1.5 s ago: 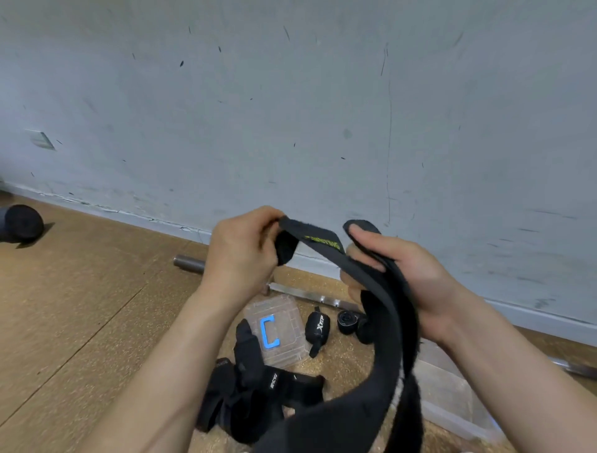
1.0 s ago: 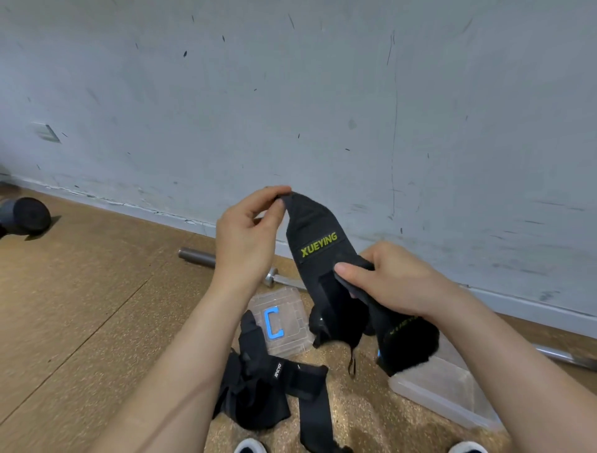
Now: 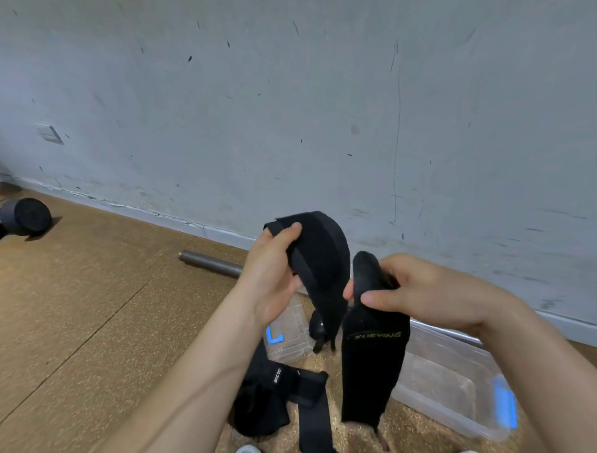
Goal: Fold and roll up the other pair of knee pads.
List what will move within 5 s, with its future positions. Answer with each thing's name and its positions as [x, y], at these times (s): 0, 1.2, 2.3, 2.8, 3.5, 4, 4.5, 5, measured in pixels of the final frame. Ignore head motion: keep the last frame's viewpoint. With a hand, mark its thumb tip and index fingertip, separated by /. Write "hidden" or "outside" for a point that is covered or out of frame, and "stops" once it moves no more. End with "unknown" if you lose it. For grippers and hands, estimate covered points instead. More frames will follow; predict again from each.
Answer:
black XUEYING knee wrap: [373, 341] [339, 292] [339, 268] [346, 286] [330, 295] [349, 314] [369, 298] [311, 224]
black XUEYING knee wrap: [320, 257] [307, 216] [305, 202] [302, 205] [308, 223] [332, 209] [345, 225] [271, 225]
left hand: [303, 231]/[308, 221] [319, 232]/[313, 191] [344, 244]/[323, 188] [329, 239]/[329, 202] [326, 209]/[333, 216] [339, 208]/[346, 219] [357, 236]/[364, 243] [324, 237]/[330, 249]
right hand: [360, 295]/[344, 297] [347, 245]/[337, 233] [353, 230]/[355, 217] [345, 224]/[337, 226] [333, 232]/[331, 242] [351, 219]/[354, 246] [361, 218]/[364, 234] [337, 280]/[340, 242]

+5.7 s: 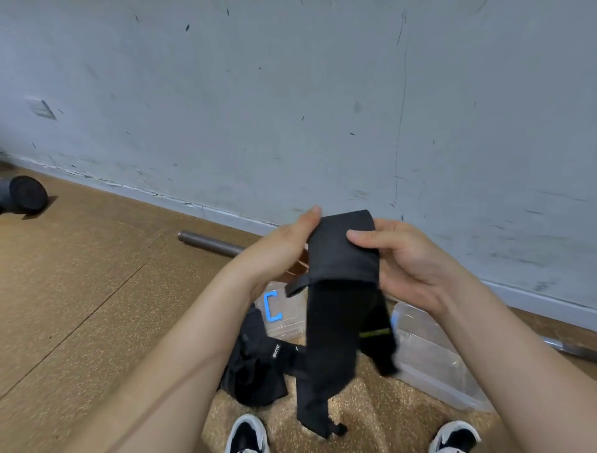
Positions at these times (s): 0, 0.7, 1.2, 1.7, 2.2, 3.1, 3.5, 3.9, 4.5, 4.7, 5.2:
black XUEYING knee wrap: [342, 257] [339, 226] [347, 229] [419, 280] [381, 275] [360, 293] [370, 297] [361, 299] [378, 301] [377, 196] [351, 313]
black XUEYING knee wrap: [331, 322] [335, 292] [323, 286] [333, 254] [331, 239] [331, 216] [336, 220] [329, 227] [341, 216] [341, 217] [327, 234]
left hand: [322, 207]/[333, 249] [327, 226]/[331, 226] [326, 218]/[326, 219] [311, 271]/[311, 243] [289, 284]/[297, 273] [315, 247]/[319, 239] [302, 245]/[329, 231] [334, 255]/[327, 233] [323, 228]/[317, 228] [319, 232]/[308, 218] [324, 256]/[318, 233]
right hand: [347, 235]/[326, 230] [353, 233]/[342, 214] [349, 218]/[332, 213] [403, 206]/[388, 183] [362, 220]/[375, 183] [313, 256]/[343, 187] [341, 243]/[356, 193] [346, 239]/[329, 212] [339, 237]/[384, 185] [335, 247]/[376, 183] [328, 256]/[328, 213]

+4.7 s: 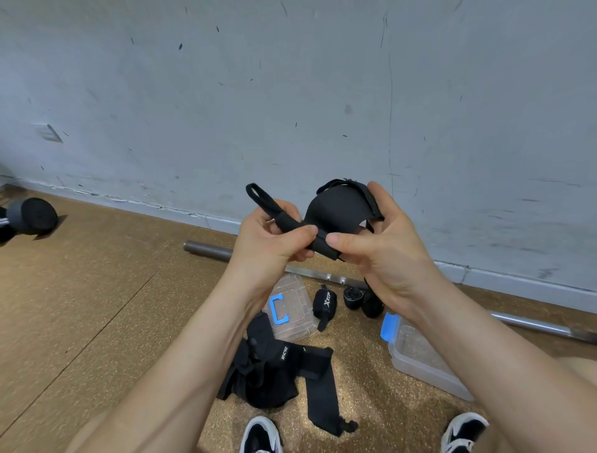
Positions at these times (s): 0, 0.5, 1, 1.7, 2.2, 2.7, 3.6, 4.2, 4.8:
black XUEYING knee wrap: [364, 194] [346, 307] [365, 296] [351, 306] [374, 301] [351, 293] [361, 297] [347, 295] [353, 302]
black XUEYING knee wrap: [331, 217] [317, 233] [321, 218] [322, 230] [325, 224] [327, 228] [325, 225] [319, 228] [314, 237]
left hand: [311, 231]/[299, 220] [312, 253]/[307, 232] [316, 227]/[295, 228] [316, 246]/[317, 237] [320, 249]/[314, 235] [320, 240]/[313, 232] [321, 226]/[298, 216] [305, 222]/[303, 212] [307, 222]/[296, 220]
right hand: [326, 244]/[363, 182] [319, 253]/[320, 213] [318, 240]/[346, 191] [325, 250]/[338, 202] [324, 241]/[350, 184] [324, 250]/[339, 181] [329, 239]/[344, 190] [325, 245]/[325, 204] [306, 251]/[321, 203]

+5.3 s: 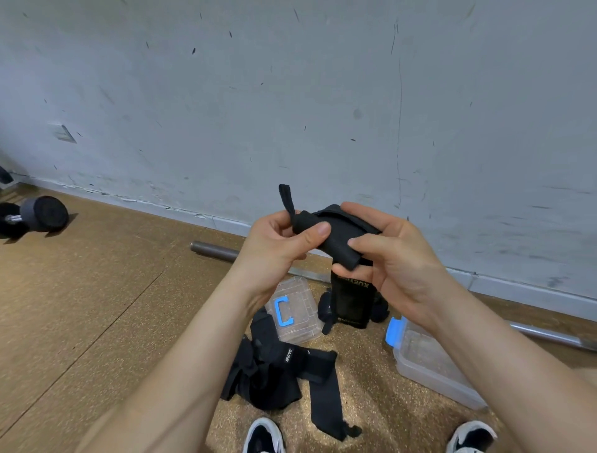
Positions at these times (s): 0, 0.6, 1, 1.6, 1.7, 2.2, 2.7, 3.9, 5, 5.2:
black XUEYING knee wrap: [353, 290] [355, 285] [340, 288] [353, 278] [359, 283] [349, 292] [374, 232] [358, 275] [365, 281] [351, 263]
black XUEYING knee wrap: [334, 235] [335, 243] [341, 243] [336, 229] [337, 231] [342, 244] [374, 232] [354, 261] [353, 253] [347, 249]
left hand: [329, 228]/[323, 221] [331, 231]/[315, 219] [342, 237]/[340, 222] [332, 214]/[330, 219] [333, 216]/[330, 222] [334, 216]/[329, 223] [372, 250]/[376, 246] [326, 198]/[334, 197] [343, 221]/[344, 207] [344, 224]/[343, 211]
right hand: [342, 241]/[334, 208] [346, 235]/[329, 217] [352, 231]/[334, 218] [324, 233]/[318, 225] [325, 233]/[316, 230] [327, 234]/[339, 229] [372, 215]/[397, 192] [359, 222]/[381, 188] [353, 219]/[359, 219] [352, 224]/[363, 228]

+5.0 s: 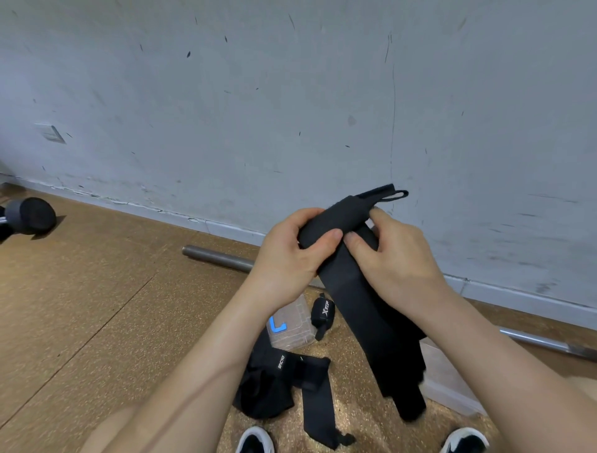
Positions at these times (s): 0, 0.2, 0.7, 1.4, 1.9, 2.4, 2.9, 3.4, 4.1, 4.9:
black XUEYING knee wrap: [359, 290] [345, 271] [355, 298] [345, 283] [346, 274] [343, 286] [328, 261] [332, 263] [346, 285] [347, 269]
black XUEYING knee wrap: [347, 262] [341, 257] [344, 270] [344, 264] [346, 260] [341, 271] [328, 247] [330, 249] [344, 271] [347, 260]
left hand: [337, 229]/[339, 215] [338, 231]/[337, 218] [333, 228]/[333, 213] [331, 216]/[336, 215] [332, 220]/[330, 214] [325, 209]/[325, 217] [311, 200]/[310, 197] [326, 206]/[318, 198] [344, 245]/[349, 205] [344, 233]/[345, 228]
right hand: [347, 227]/[353, 227] [346, 232]/[358, 236] [340, 237]/[336, 233] [350, 233]/[351, 216] [356, 214]/[339, 220] [342, 249]/[340, 221] [322, 241]/[346, 223] [338, 233]/[330, 229] [348, 214]/[340, 226] [346, 250]/[346, 217]

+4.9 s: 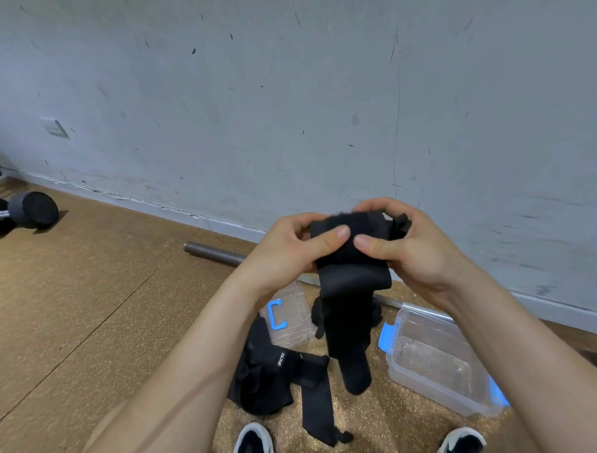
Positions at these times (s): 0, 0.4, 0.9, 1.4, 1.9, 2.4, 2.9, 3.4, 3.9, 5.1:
black XUEYING knee wrap: [351, 266] [341, 273] [364, 250] [371, 244] [364, 249] [365, 246] [355, 251] [356, 266] [340, 289] [345, 275]
black XUEYING knee wrap: [351, 257] [343, 261] [366, 248] [373, 239] [367, 243] [368, 239] [362, 246] [361, 254] [342, 280] [347, 265]
left hand: [348, 230]/[349, 225] [357, 271]/[355, 234] [349, 270]/[336, 235] [354, 281]/[336, 282] [364, 274]/[337, 288] [351, 285]/[333, 291] [298, 291]/[297, 243] [354, 263]/[355, 255] [374, 255]/[333, 285] [352, 263]/[354, 227]
right hand: [350, 247]/[350, 214] [349, 264]/[343, 240] [364, 273]/[354, 251] [380, 265]/[368, 245] [383, 250]/[373, 245] [387, 250]/[371, 236] [389, 258]/[369, 245] [376, 264]/[358, 235] [365, 273]/[347, 245] [351, 257]/[343, 246]

